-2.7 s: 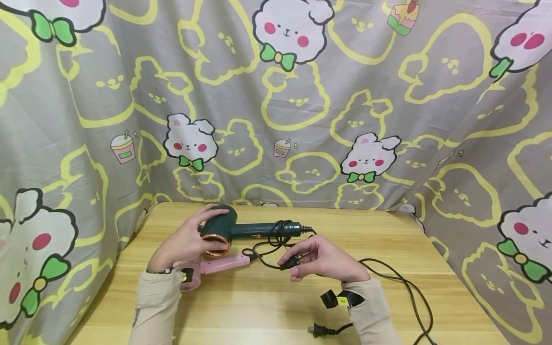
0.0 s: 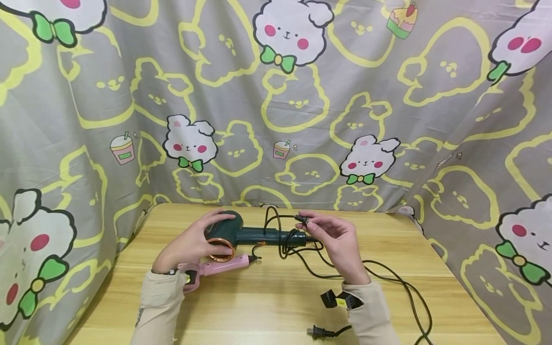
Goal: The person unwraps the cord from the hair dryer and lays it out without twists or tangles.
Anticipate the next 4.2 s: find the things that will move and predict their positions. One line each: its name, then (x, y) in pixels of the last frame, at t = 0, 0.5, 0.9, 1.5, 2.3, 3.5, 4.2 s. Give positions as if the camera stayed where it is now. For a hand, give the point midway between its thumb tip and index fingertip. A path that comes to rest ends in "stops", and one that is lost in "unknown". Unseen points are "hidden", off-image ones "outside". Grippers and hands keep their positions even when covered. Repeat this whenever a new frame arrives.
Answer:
right hand: (307, 226) (290, 243) (284, 263) (283, 263) (289, 264) (308, 257) (317, 226)

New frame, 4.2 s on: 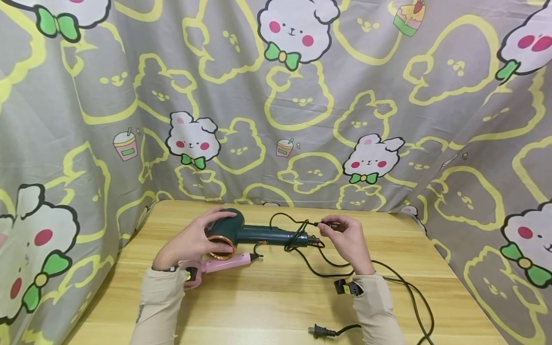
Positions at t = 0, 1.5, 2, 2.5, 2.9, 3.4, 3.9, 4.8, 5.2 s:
right hand: (320, 225) (283, 254) (284, 263) (284, 271) (287, 280) (295, 269) (311, 244) (323, 217) (316, 218)

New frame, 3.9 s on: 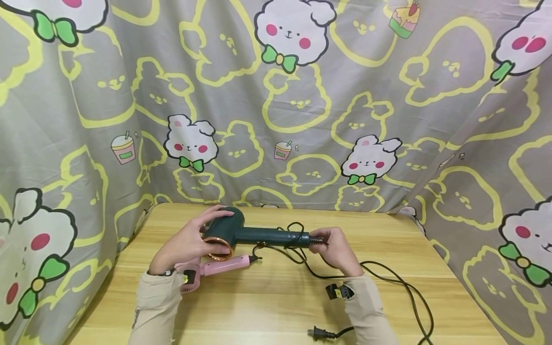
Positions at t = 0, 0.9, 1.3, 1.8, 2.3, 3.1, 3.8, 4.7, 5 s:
dark green hair dryer with copper ring and black cord: (240, 233) (246, 244) (246, 244) (244, 243) (240, 240) (234, 233) stops
left hand: (231, 234) (238, 241) (240, 241) (238, 240) (234, 237) (227, 232) (220, 230) stops
right hand: (309, 246) (322, 219) (314, 220) (309, 230) (295, 248) (287, 249) (300, 240) (320, 234) (328, 224)

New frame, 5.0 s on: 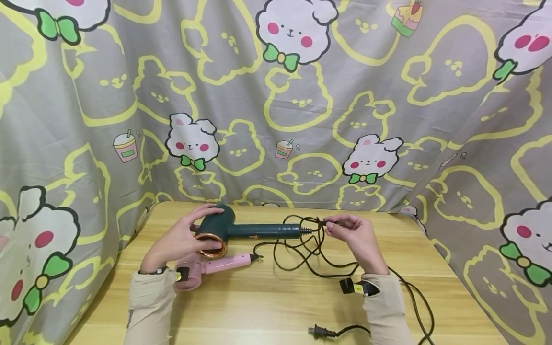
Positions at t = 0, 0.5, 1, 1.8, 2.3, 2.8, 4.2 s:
dark green hair dryer with copper ring and black cord: (232, 230) (237, 241) (239, 269) (206, 316) (183, 326) (170, 326) (170, 316)
left hand: (221, 229) (229, 239) (235, 268) (198, 320) (172, 328) (159, 325) (156, 326)
right hand: (329, 223) (348, 214) (372, 208) (400, 198) (416, 198) (468, 196) (412, 294)

